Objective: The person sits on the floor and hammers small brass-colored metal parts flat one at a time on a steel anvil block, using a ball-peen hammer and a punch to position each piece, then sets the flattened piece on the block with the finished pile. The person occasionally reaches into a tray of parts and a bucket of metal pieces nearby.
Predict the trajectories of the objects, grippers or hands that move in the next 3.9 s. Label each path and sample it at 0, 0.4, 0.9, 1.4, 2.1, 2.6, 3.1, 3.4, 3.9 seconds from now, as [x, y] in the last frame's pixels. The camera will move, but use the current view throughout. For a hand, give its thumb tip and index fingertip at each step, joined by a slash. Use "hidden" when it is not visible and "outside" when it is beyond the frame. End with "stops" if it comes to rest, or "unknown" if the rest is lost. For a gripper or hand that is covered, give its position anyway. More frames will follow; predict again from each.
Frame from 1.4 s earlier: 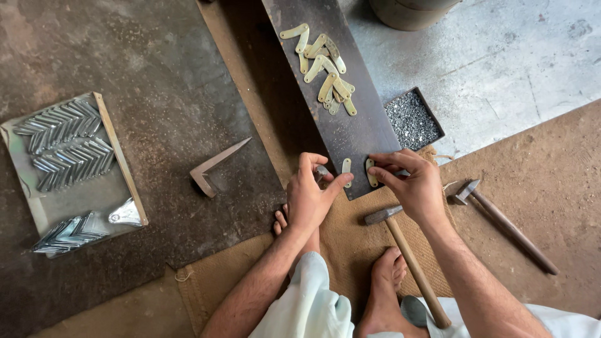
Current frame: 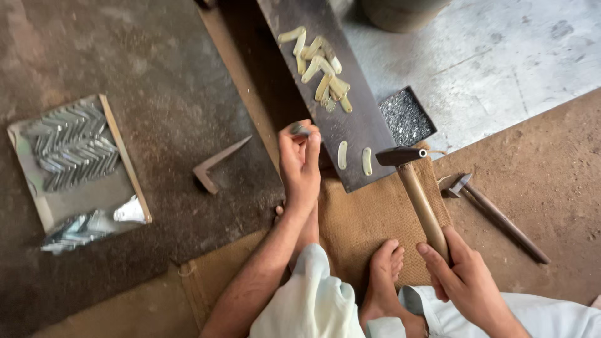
hammer with light wooden handle: [422, 208] [388, 177] [387, 180] [428, 205] [411, 208] [422, 199] [406, 188] stops
small steel punch: [300, 131] [321, 158] [321, 159] [339, 159] [325, 127] [373, 147] [325, 160] stops
small curved brass plate: [342, 155] [342, 151] [343, 151] [360, 155] [357, 157] [357, 155] [358, 154] hidden hidden
left hand: [324, 139]/[315, 130] [344, 160]/[328, 158] [342, 162]/[327, 159] [355, 160]/[349, 160] [343, 132]/[342, 125] [379, 154]/[379, 138] [355, 160]/[330, 151] [354, 156]/[335, 149] [354, 158]/[335, 150]
right hand: [420, 242]/[436, 260] [392, 211]/[407, 222] [400, 213]/[408, 227] [433, 247]/[441, 213] [417, 239]/[423, 237] [419, 235]/[426, 247] [417, 222]/[417, 237] [413, 224]/[418, 237] [409, 220]/[411, 237]

